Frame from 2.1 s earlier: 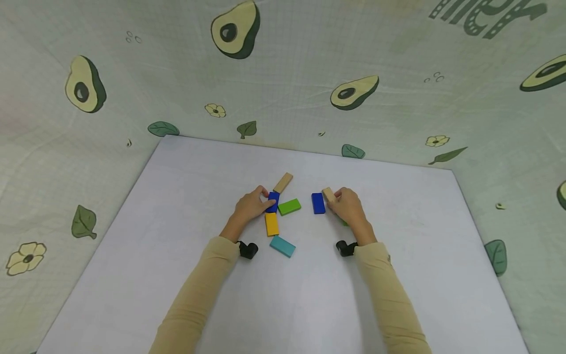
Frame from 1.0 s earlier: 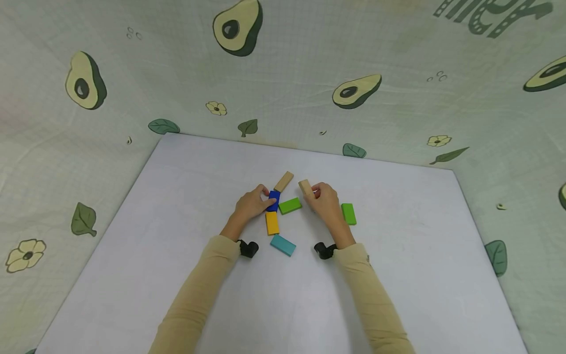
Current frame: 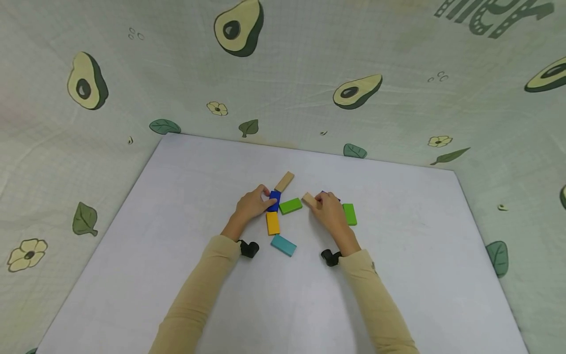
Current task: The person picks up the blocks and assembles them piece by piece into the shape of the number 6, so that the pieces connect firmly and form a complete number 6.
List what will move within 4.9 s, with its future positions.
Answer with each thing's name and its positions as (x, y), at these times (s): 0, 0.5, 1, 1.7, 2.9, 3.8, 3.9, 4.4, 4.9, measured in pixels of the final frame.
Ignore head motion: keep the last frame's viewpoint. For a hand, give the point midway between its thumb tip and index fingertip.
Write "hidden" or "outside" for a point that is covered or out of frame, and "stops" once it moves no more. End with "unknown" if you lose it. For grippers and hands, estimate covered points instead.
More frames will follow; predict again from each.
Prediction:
right hand: (316, 204) (315, 208) (314, 209) (314, 208) (330, 198) (332, 200) stops

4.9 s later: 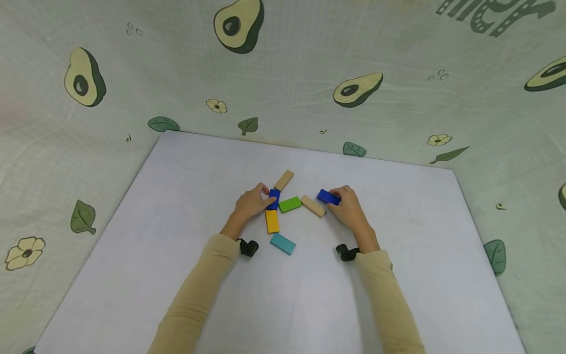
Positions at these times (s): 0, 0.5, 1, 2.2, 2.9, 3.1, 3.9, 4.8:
dark blue block: (329, 198) (327, 209) (329, 224) (326, 229) (322, 229) stops
right hand: (332, 200) (329, 212) (333, 227) (329, 226) (328, 226) (327, 226) (328, 226) (358, 215)

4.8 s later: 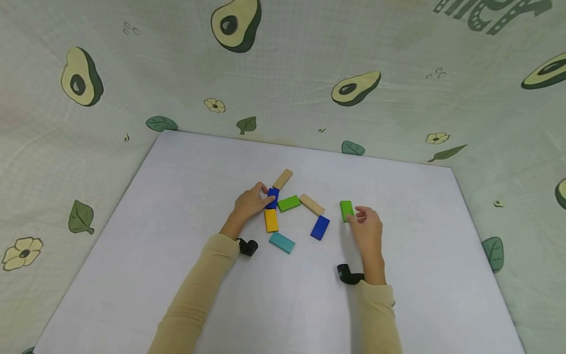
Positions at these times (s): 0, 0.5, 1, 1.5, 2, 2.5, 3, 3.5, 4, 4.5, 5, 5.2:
green block: (348, 210) (347, 211) (348, 211) (347, 211) (348, 212) (348, 220) (338, 228) (319, 242) (311, 251) stops
right hand: (357, 214) (356, 213) (353, 213) (353, 214) (355, 216) (354, 224) (342, 233) (324, 248) (316, 256) (312, 254) (313, 250) (319, 249)

